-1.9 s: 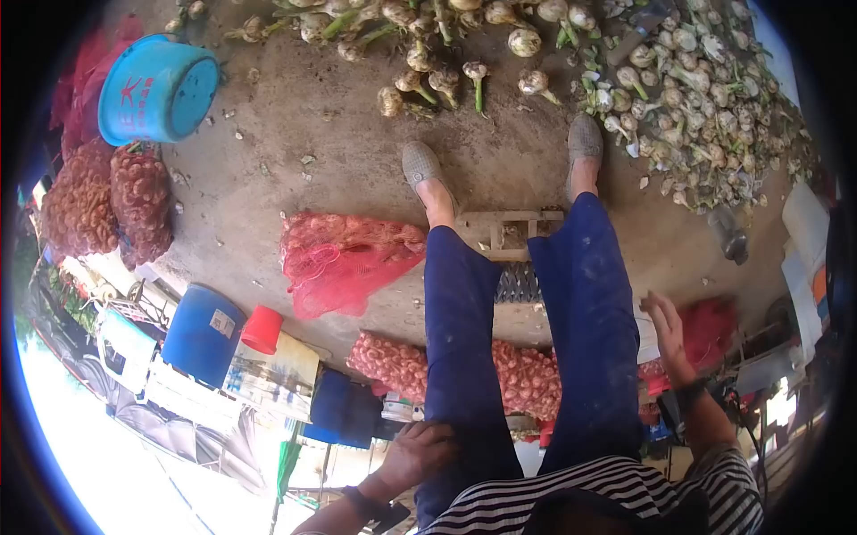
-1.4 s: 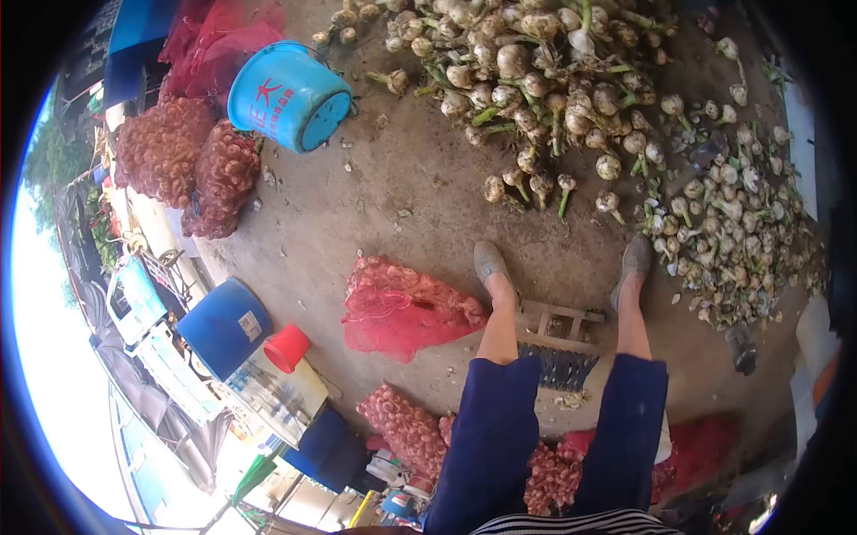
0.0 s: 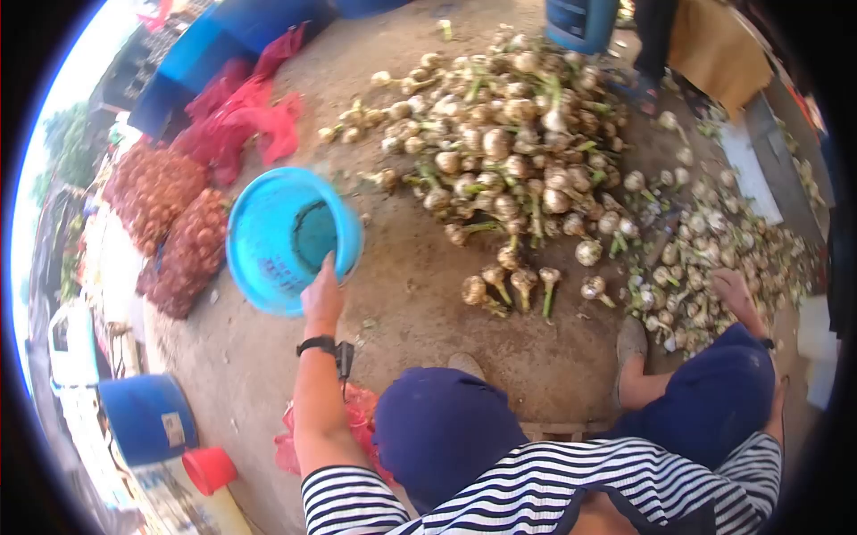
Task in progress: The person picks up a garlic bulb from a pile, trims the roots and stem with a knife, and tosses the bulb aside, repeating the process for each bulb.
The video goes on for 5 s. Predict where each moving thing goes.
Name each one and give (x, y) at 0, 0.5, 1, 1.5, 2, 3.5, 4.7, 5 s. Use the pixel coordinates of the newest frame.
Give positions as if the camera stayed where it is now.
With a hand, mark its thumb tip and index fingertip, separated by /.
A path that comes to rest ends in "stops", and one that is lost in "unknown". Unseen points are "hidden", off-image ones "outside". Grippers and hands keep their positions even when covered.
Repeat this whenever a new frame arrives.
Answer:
cleaver knife: hidden (675, 227) (671, 222) (724, 259) hidden (674, 319) (659, 307) (634, 322)
garlic bulb: (628, 227) (628, 227) (628, 227) (638, 254) (696, 266) (630, 339) hidden hidden
garlic bulb: (593, 288) (593, 288) (593, 288) (593, 288) (593, 288) hidden (613, 292) (624, 318)
left hand: (335, 282)/(326, 254) (331, 256)/(311, 226) (606, 241)/(623, 208) (648, 270)/(646, 242) (719, 295)/(703, 249) (649, 365)/(637, 324) (621, 307)/(613, 276) (635, 336)/(626, 318)
right hand: (714, 279)/(710, 278) (703, 266)/(701, 267) (667, 227)/(672, 231) (720, 271)/(717, 268) unknown

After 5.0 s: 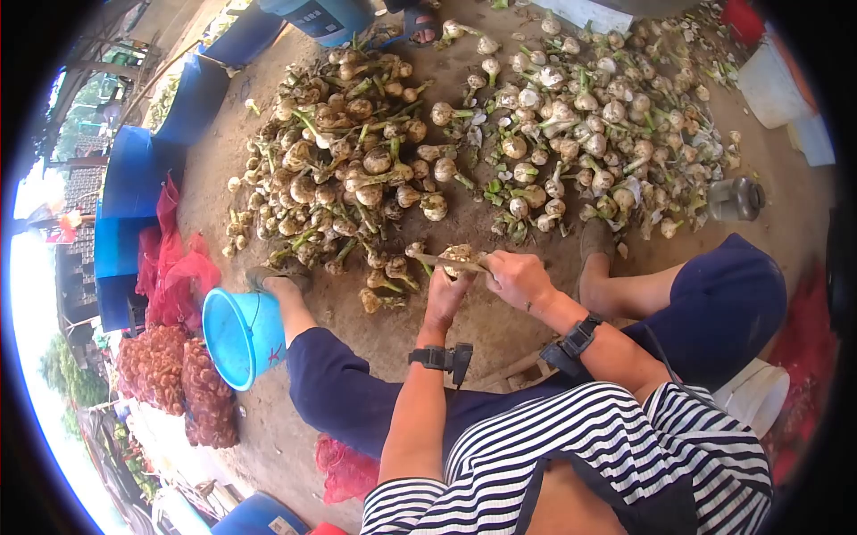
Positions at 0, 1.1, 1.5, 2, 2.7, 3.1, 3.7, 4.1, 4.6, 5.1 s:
cleaver knife: (453, 262) (473, 232) (506, 244) (526, 228) (456, 257) (478, 258) (473, 227) (511, 232) (521, 216) (457, 262)
garlic bulb: (457, 258) (434, 283) (441, 268) hidden hidden hidden hidden hidden hidden hidden
garlic bulb: (434, 206) (434, 206) (434, 206) (428, 199) (457, 251) (466, 281) (456, 270) (465, 17) hidden hidden
garlic bulb: (445, 170) (445, 170) (445, 170) (445, 170) (445, 170) (445, 170) (445, 170) (449, 173) (456, 177) (455, 254)
left hand: (475, 269)/(464, 255) (453, 295)/(425, 259) (436, 258)/(432, 237) (452, 209)/(435, 191) (476, 258)/(464, 244) (488, 296)/(474, 269) (458, 270)/(450, 251) (488, 47)/(451, 26) (464, 187)/(443, 168) (477, 261)/(464, 251)
right hand: (490, 271)/(491, 263) (498, 265)/(501, 254) (514, 268)/(520, 261) (525, 249)/(527, 246) (491, 265)/(490, 257) (514, 270)/(514, 261) (501, 255)/(505, 247) (519, 258)/(525, 262) (526, 242)/(530, 241) (490, 268)/(490, 258)

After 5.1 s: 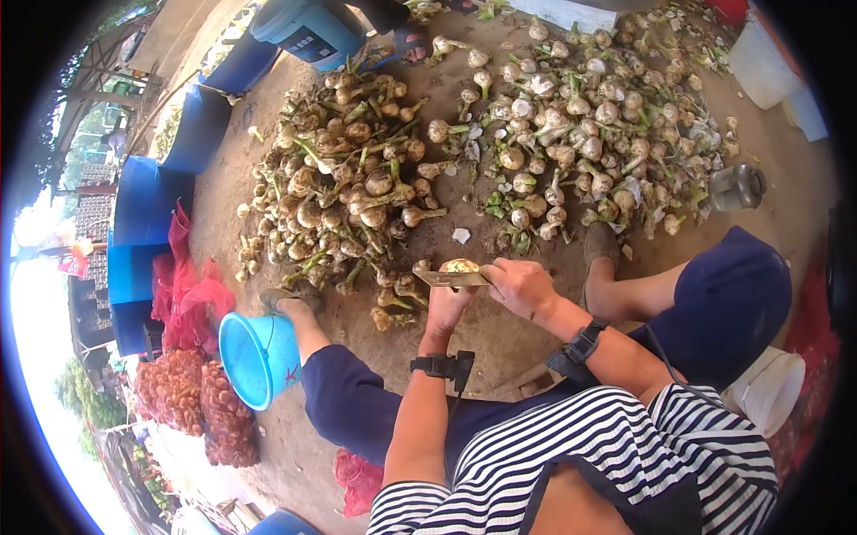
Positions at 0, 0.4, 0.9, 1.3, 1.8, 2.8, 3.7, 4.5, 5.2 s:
cleaver knife: (458, 278) (519, 260) (462, 248) (493, 241) (519, 235) (460, 300) (501, 257) (487, 236) (502, 254)
garlic bulb: (458, 270) (488, 307) (451, 292) (439, 55) hidden hidden hidden hidden hidden
garlic bulb: (412, 215) (412, 215) (412, 215) (412, 215) (412, 214) (454, 298) (403, 142) hidden hidden
garlic bulb: (422, 267) (422, 267) (422, 267) (422, 267) (422, 267) (422, 267) (422, 267) (447, 256) (472, 316)
left hand: (479, 276)/(466, 266) (503, 330)/(485, 281) (449, 289)/(441, 272) (467, 77)/(412, 69) (430, 210)/(413, 227) (471, 315)/(463, 294) (415, 153)/(407, 129) (456, 266)/(442, 245) (483, 330)/(470, 304)
right hand: (491, 282)/(490, 272) (528, 277)/(532, 272) (498, 270)/(501, 262) (516, 274)/(525, 275) (523, 260)/(525, 256) (495, 294)/(494, 285) (517, 281)/(525, 280) (501, 263)/(507, 256) (515, 280)/(521, 276)

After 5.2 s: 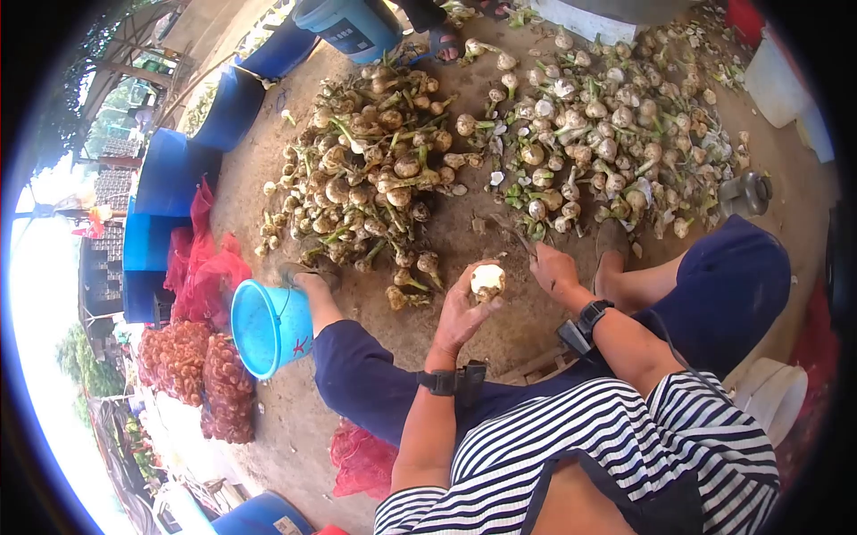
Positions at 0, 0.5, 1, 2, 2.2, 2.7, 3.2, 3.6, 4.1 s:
cleaver knife: (518, 237) (499, 236) (527, 234) (472, 269) (529, 244) (466, 235) (514, 234) (520, 237) (460, 251)
garlic bulb: (487, 281) (461, 264) hidden hidden hidden hidden hidden hidden hidden
garlic bulb: (427, 262) (427, 262) (425, 262) (468, 267) (503, 280) (456, 271) hidden hidden hidden
garlic bulb: hidden hidden hidden (403, 257) (403, 257) (403, 257) (403, 257) (390, 249) (461, 248)
left hand: (496, 294)/(486, 270) (467, 254)/(458, 242) (439, 250)/(420, 268) (487, 278)/(480, 266) (519, 307)/(499, 253) (452, 268)/(446, 257) (463, 195)/(443, 164) (411, 257)/(397, 252) (471, 253)/(472, 255)
right hand: (529, 262)/(535, 259) (519, 258)/(524, 252) (531, 255)/(536, 255) (512, 270)/(513, 260) (537, 262)/(542, 259) (504, 258)/(507, 247) (522, 257)/(527, 253) (523, 259)/(530, 256) (491, 264)/(491, 254)

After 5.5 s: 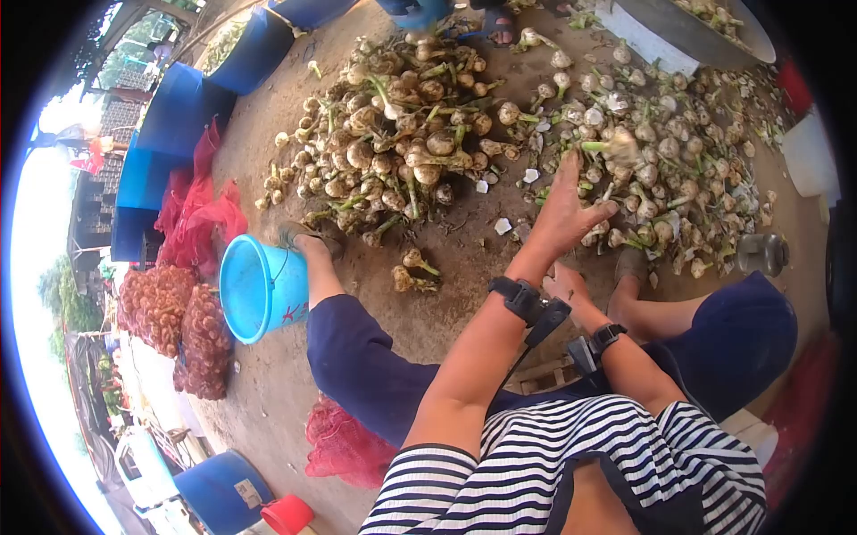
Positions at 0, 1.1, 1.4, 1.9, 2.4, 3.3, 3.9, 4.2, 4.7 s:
cleaver knife: (528, 237) (490, 269) (497, 257) (511, 233) (503, 241) (493, 252) (508, 265) (537, 248) (527, 250)
garlic bulb: (411, 258) (491, 260) (527, 303) (479, 276) hidden hidden hidden hidden hidden
garlic bulb: (402, 278) (402, 278) (402, 278) (402, 278) (402, 278) (493, 252) (503, 305) (498, 292) (481, 288)
left hand: (591, 200)/(542, 153) (505, 276)/(506, 266) (541, 324)/(533, 285) (483, 274)/(473, 260) (549, 226)/(505, 185) (504, 261)/(494, 249) (516, 311)/(503, 289) (512, 316)/(481, 267) (466, 278)/(474, 265)
right hand: (545, 277)/(552, 275) (525, 277)/(530, 272) (555, 271)/(558, 269) (529, 263)/(536, 249) (543, 278)/(548, 274) (525, 269)/(531, 265) (545, 285)/(547, 280) (549, 272)/(556, 267) (545, 277)/(551, 272)

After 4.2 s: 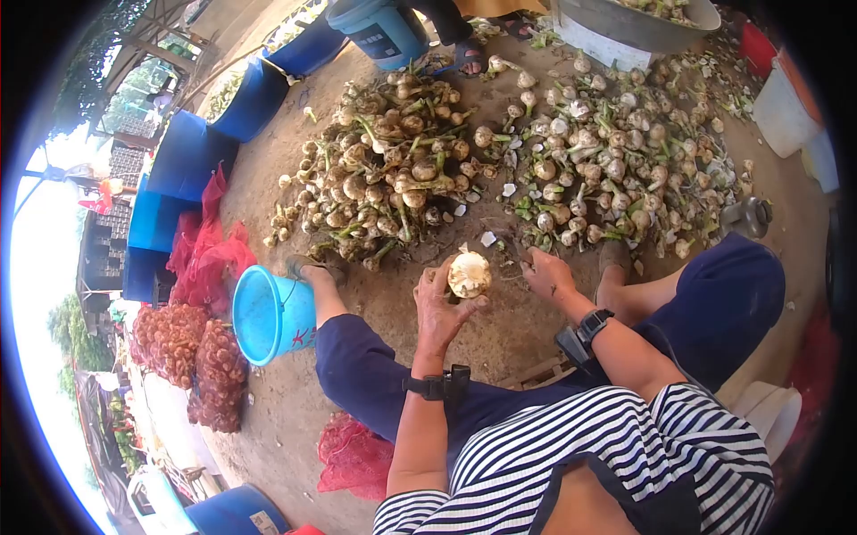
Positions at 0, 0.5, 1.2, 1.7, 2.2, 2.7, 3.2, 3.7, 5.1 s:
cleaver knife: (513, 246) (505, 249) (530, 247) (506, 219) (494, 222) (479, 225) (518, 249) (524, 234) (476, 230)
garlic bulb: hidden hidden (402, 182) (459, 224) (488, 292) (457, 280) hidden hidden hidden
garlic bulb: (414, 197) (414, 197) (414, 197) (414, 197) (414, 197) (414, 197) (414, 197) (422, 201) (453, 282)
left hand: (489, 300)/(456, 260) (446, 274)/(454, 264) (419, 177)/(391, 190) (471, 229)/(460, 217) (500, 305)/(494, 280) (458, 275)/(452, 267) (478, 193)/(437, 177) (432, 208)/(416, 201) (450, 277)/(446, 268)
right hand: (527, 266)/(533, 262) (524, 272)/(530, 267) (532, 267)/(539, 269) (517, 247)/(521, 239) (533, 278)/(534, 271) (499, 250)/(504, 241) (526, 273)/(535, 274) (525, 257)/(532, 256) (501, 250)/(504, 240)

